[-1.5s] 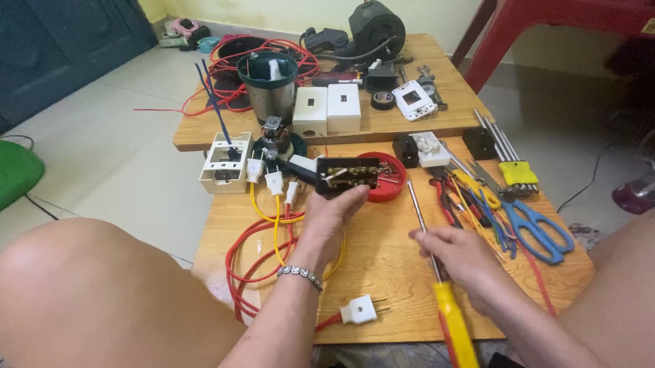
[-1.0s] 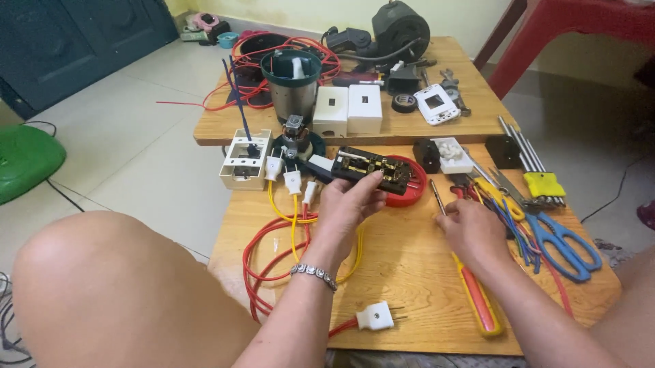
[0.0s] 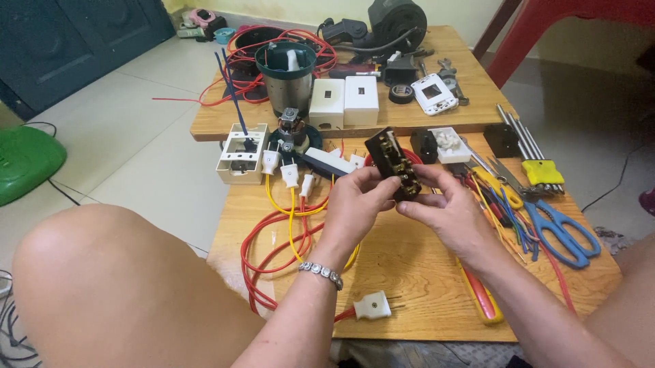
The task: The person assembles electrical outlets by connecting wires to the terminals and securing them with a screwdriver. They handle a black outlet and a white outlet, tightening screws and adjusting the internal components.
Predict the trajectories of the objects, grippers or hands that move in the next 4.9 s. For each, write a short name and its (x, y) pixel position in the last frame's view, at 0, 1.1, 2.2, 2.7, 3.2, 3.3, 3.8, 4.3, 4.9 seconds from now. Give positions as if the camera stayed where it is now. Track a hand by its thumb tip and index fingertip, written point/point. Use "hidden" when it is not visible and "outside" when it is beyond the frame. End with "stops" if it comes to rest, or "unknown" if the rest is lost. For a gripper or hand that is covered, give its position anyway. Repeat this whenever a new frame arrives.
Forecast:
black outlet with brass terminals: (393, 164) (408, 175) (405, 173) (408, 168) (418, 166) (419, 168) (420, 165) (412, 166) (409, 169)
yellow wire with white plug: (293, 243) (293, 243) (293, 243) (293, 243) (294, 246) (295, 248) (306, 244) stops
left hand: (397, 182)/(391, 177) (405, 197)/(399, 181) (392, 183)/(390, 178) (364, 173)/(368, 175) (366, 208)/(364, 204) (365, 206)/(364, 202) (383, 183)/(383, 179) (388, 183)/(387, 177) (393, 185)/(392, 180)
right hand: (395, 212)/(416, 167) (415, 190)/(416, 193) (436, 181)/(426, 181) (435, 182)/(424, 176) (440, 183)/(434, 180) (441, 184)/(435, 182) (443, 184)/(440, 183) (436, 189)/(428, 187) (433, 189)/(423, 188)

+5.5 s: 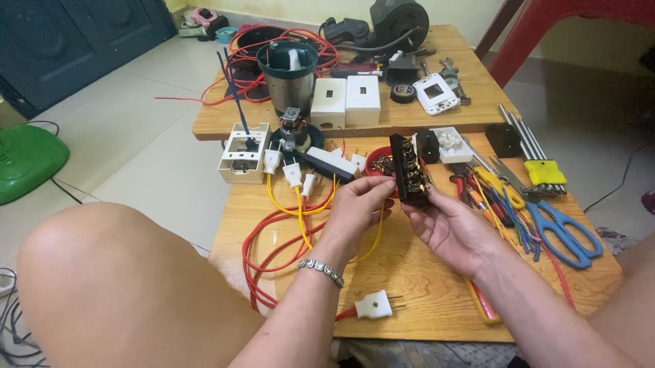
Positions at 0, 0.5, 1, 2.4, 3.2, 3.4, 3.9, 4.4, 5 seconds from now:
black outlet with brass terminals: (408, 170) (408, 172) (407, 172) (400, 181) (397, 190) stops
left hand: (394, 184)/(393, 181) (392, 182)/(392, 180) (399, 195)/(394, 173) (387, 180)/(381, 172) (392, 197)/(383, 181) (392, 199)/(383, 182) (393, 200)/(382, 181) (388, 198)/(380, 184) (392, 201)/(385, 187)
right hand: (435, 189)/(422, 188) (433, 191)/(421, 192) (432, 190)/(419, 192) (424, 193)/(415, 195) (413, 195)/(414, 186) (416, 200)/(414, 189) stops

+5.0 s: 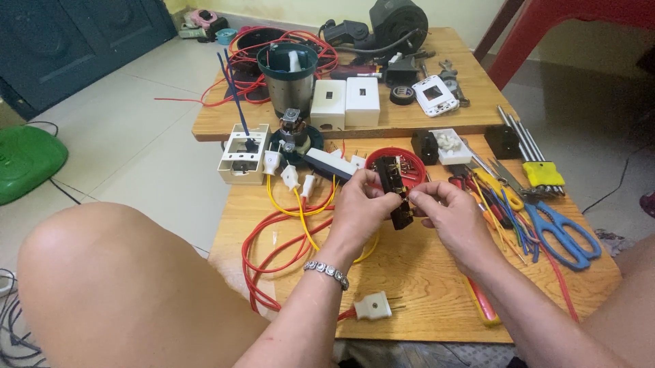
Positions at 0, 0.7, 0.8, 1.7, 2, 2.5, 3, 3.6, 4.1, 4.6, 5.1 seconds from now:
black outlet with brass terminals: (393, 191) (389, 190) (389, 190) (388, 181) (401, 188) (412, 183) (411, 186) (405, 189) (404, 189) (406, 189) (400, 194)
left hand: (391, 202)/(385, 188) (387, 201)/(380, 188) (386, 200)/(380, 188) (391, 188)/(378, 178) (401, 190)/(388, 179) (399, 193)/(397, 184) (403, 201)/(400, 191) (390, 208)/(391, 198) (392, 203)/(390, 195) (392, 201)/(391, 193) (388, 198)/(386, 196)
right hand: (412, 197)/(412, 193) (407, 206)/(409, 200) (408, 207)/(409, 201) (411, 189)/(413, 184) (424, 188)/(418, 188) (428, 187)/(425, 183) (426, 189)/(425, 185) (418, 194)/(420, 188) (418, 193)/(419, 191) (417, 194)/(418, 195) (415, 201)/(416, 200)

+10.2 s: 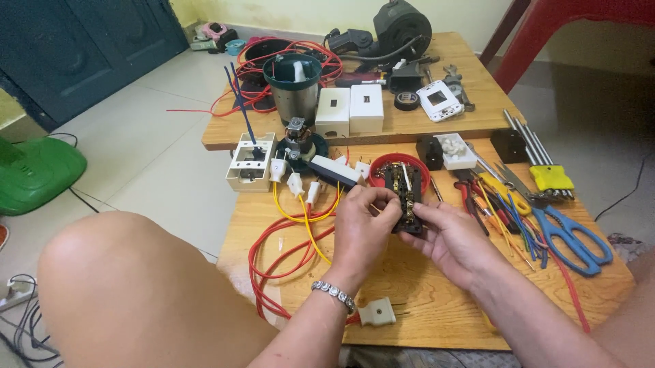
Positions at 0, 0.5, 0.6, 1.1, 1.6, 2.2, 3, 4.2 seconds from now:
black outlet with brass terminals: (404, 198) (409, 193) (412, 190) (411, 192) (381, 183) (358, 180) (372, 180) (388, 183)
yellow and red screwdriver: (484, 317) (484, 317) (484, 317) (484, 317) (484, 317) (465, 248) (460, 313) (464, 324)
yellow wire with white plug: (319, 251) (320, 252) (320, 251) (322, 251) (317, 250) (306, 249) stops
left hand: (395, 205)/(396, 200) (401, 201)/(399, 194) (400, 192)/(399, 187) (397, 188)/(398, 196) (385, 189)/(376, 184) (364, 190)/(355, 181) (372, 200)/(373, 187) (383, 203)/(387, 189)
right hand: (415, 205)/(417, 206) (420, 198)/(421, 197) (424, 194)/(424, 192) (426, 192)/(423, 189) (449, 219)/(461, 209) (452, 223)/(450, 217) (443, 276)/(429, 289) (439, 283)/(441, 293)

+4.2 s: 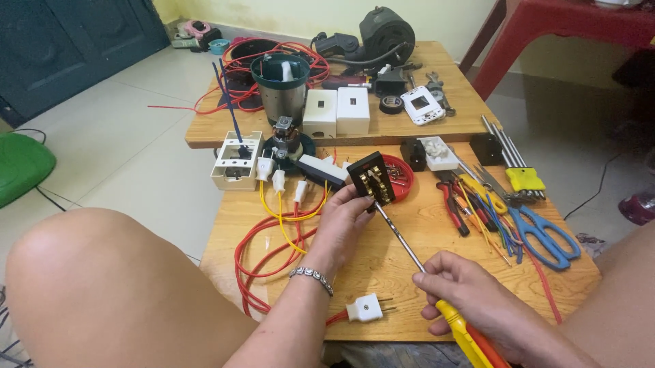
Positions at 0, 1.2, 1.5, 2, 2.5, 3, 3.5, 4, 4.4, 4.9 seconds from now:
black outlet with brass terminals: (372, 181) (388, 186) (392, 189) (394, 191) (397, 190) (404, 193) (407, 195) (415, 190) (421, 196) (424, 192)
yellow and red screwdriver: (443, 306) (444, 314) (445, 318) (447, 317) (451, 317) (458, 322) (465, 324) (474, 325) (477, 327) (480, 323)
yellow wire with white plug: (293, 245) (296, 247) (296, 247) (295, 245) (306, 242) (307, 244) (310, 243) stops
left hand: (367, 201)/(371, 187) (377, 206)/(385, 192) (378, 210)/(385, 196) (381, 211)/(389, 198) (383, 209)/(393, 196) (390, 213)/(396, 201) (393, 214)/(402, 201) (400, 211)/(410, 196) (405, 216)/(414, 204) (406, 212)/(416, 198)
right hand: (420, 277)/(421, 286) (427, 270)/(410, 289) (417, 277)/(416, 287) (415, 273)/(414, 280) (427, 265)/(410, 276) (422, 267)/(412, 274) (431, 262)/(413, 273) (438, 252)/(417, 261) (436, 249)/(417, 261) (440, 246)/(421, 253)

